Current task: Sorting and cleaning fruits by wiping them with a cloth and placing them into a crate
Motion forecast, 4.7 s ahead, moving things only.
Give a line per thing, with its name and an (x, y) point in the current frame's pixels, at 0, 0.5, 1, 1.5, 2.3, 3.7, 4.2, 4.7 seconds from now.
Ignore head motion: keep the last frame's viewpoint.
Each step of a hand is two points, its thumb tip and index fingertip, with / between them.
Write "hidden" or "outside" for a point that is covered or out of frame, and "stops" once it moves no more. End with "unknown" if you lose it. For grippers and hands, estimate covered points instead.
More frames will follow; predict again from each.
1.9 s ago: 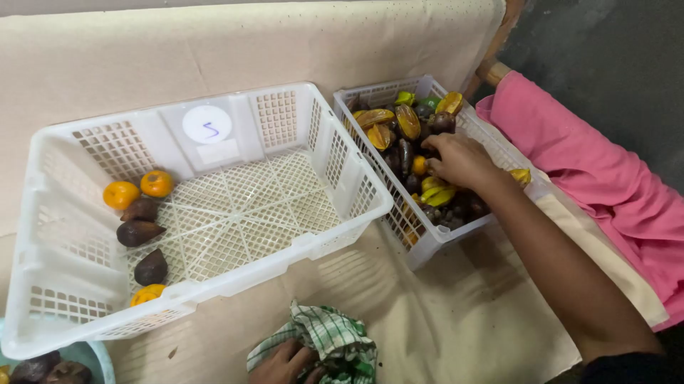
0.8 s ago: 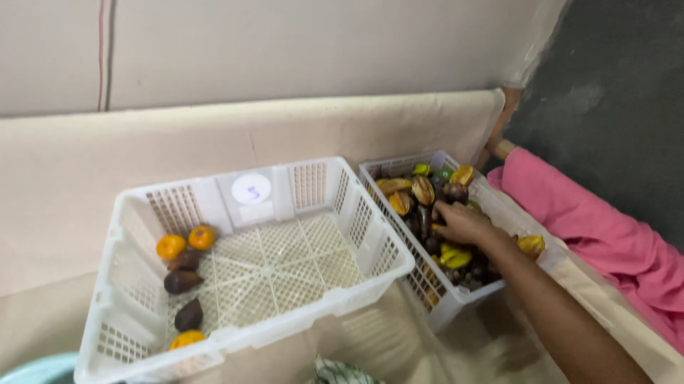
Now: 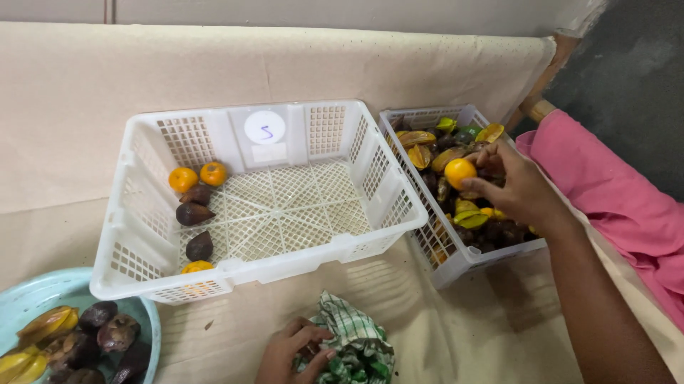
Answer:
small orange citrus fruit: (461, 174) (316, 321) (325, 322) (320, 319) (314, 322) (313, 323) (312, 324) (324, 332)
green and white checked cloth: (353, 343) (353, 343) (353, 343) (353, 343) (333, 352) (330, 348) (330, 352) (327, 355)
left hand: (333, 349)/(332, 339) (317, 340)/(313, 311) (315, 339)/(320, 316) (326, 339)/(313, 305) (316, 335)/(311, 305) (312, 335)/(302, 308) (313, 338)/(301, 310) (328, 344)/(318, 318)
right hand: (463, 183)/(479, 170) (318, 346)/(321, 319) (336, 332)/(324, 301) (332, 337)/(329, 307) (335, 324)/(332, 300) (357, 320)/(347, 310) (339, 326)/(345, 320) (336, 331)/(338, 327)

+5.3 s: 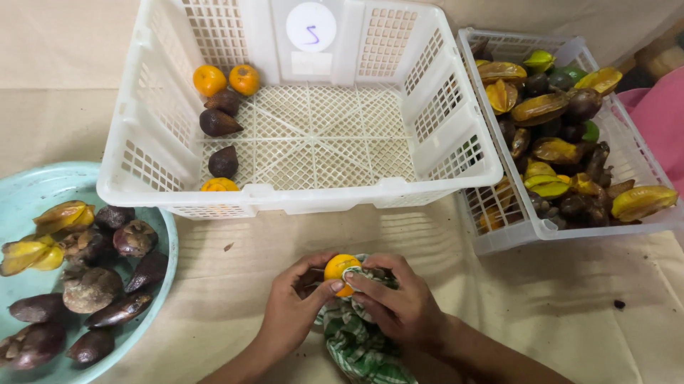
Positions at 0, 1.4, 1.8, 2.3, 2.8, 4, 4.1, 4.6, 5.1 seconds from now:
small orange citrus fruit: (342, 274) (347, 276) (348, 277) (348, 277) (352, 281) (350, 286) (352, 289) (351, 283) (353, 281)
left hand: (340, 283)/(336, 258) (349, 291)/(345, 258) (357, 299)/(346, 258) (350, 296)/(349, 265) (351, 300)/(353, 272) (357, 312)/(352, 272) (356, 316)/(352, 279) (352, 305)/(350, 269) (351, 303)/(351, 265)
right hand: (364, 296)/(352, 276) (363, 283)/(354, 272) (368, 264)/(359, 260) (367, 262)/(360, 260) (370, 265)/(362, 263) (371, 284)/(364, 273) (373, 281)/(364, 271) (373, 276)/(364, 262) (366, 300)/(359, 289)

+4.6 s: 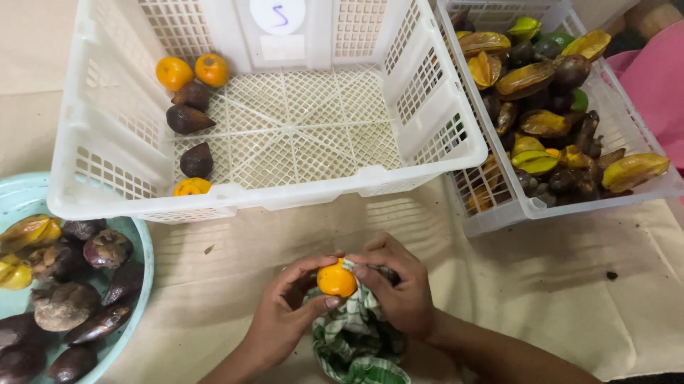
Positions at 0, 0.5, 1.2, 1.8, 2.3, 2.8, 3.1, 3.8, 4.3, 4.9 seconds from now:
left hand: (338, 301)/(335, 264) (338, 298)/(337, 259) (335, 292)/(338, 261) (330, 286)/(329, 255) (333, 285)/(332, 250) (333, 285)/(318, 260) (346, 304)/(325, 273) (341, 296)/(330, 260) (339, 296)/(334, 254) (345, 308)/(336, 267)
right hand: (357, 270)/(348, 256) (351, 295)/(342, 285) (354, 275)/(345, 264) (356, 260)/(347, 248) (357, 261)/(359, 251) (353, 289)/(342, 278) (355, 264)/(350, 259) (355, 282)/(348, 272) (353, 281)/(345, 271) (371, 284)/(363, 276)

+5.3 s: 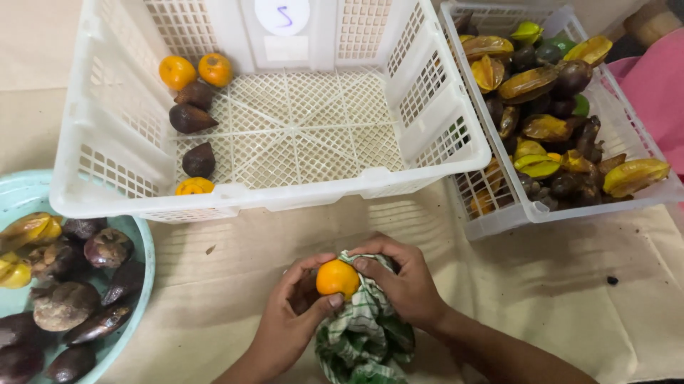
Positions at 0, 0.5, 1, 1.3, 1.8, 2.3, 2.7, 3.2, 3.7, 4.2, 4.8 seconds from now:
left hand: (340, 298)/(333, 261) (345, 303)/(323, 266) (345, 301)/(324, 260) (347, 305)/(336, 265) (334, 295)/(323, 259) (330, 292)/(341, 262) (330, 292)/(344, 272) (316, 280)/(348, 272) (309, 265)/(345, 271) (312, 275)/(338, 275) (296, 263)/(326, 264)
right hand: (356, 260)/(349, 256) (356, 279)/(348, 269) (359, 278)/(349, 269) (358, 270)/(351, 263) (350, 299)/(339, 293) (359, 308)/(344, 300) (345, 323)/(337, 314) (354, 312)/(341, 297) (346, 314)/(329, 303) (357, 269)/(351, 260) (324, 329)/(320, 275)

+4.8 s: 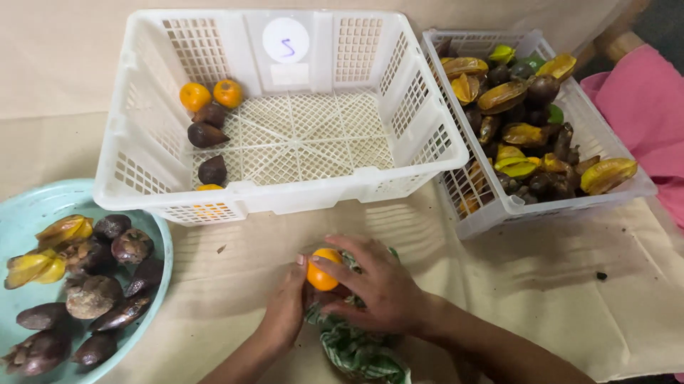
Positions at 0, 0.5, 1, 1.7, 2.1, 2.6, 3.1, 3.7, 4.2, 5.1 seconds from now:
small orange citrus fruit: (324, 269) (320, 262) (329, 258) (322, 274) (330, 257) (310, 237) (320, 245) (312, 243) (317, 241) (315, 238)
left hand: (299, 255)/(326, 260) (301, 257)/(330, 269) (323, 280)/(303, 266) (322, 282)/(322, 273) (330, 282)/(307, 234) (312, 249)/(308, 236) (325, 268)/(306, 224) (315, 253)/(313, 241) (319, 262)/(308, 225) (322, 263)/(315, 240)
right hand: (323, 308)/(318, 260) (314, 287)/(308, 239) (339, 271)/(330, 241) (325, 307)/(326, 250) (337, 265)/(344, 240) (324, 255)/(321, 234) (324, 255)/(324, 240) (316, 262)/(315, 226) (325, 246)/(322, 243) (324, 255)/(320, 226)

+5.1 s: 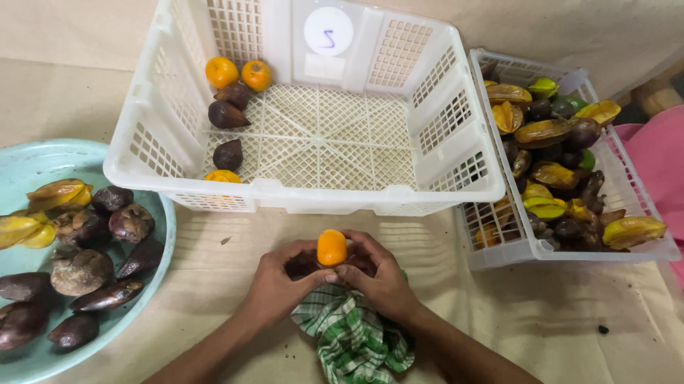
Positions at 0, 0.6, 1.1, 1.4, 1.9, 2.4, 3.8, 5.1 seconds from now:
small orange citrus fruit: (331, 247) (329, 246) (356, 200) (279, 86) (252, 101) (259, 101) stops
dark purple mangosteen: (582, 133) (582, 133) hidden hidden hidden hidden (590, 125) (337, 252)
left hand: (335, 275)/(329, 249) (328, 267)/(319, 231) (324, 276)/(335, 257) (348, 322)/(348, 282) (343, 317)/(347, 285) (342, 314)/(345, 281) (335, 298)/(331, 279) (327, 276)/(319, 236)
right hand: (339, 268)/(338, 235) (341, 264)/(340, 231) (346, 231)/(370, 169) (278, 110)/(280, 75) (251, 116)/(258, 97) (209, 102)/(225, 79) (580, 141)/(620, 105) (341, 284)/(342, 222)

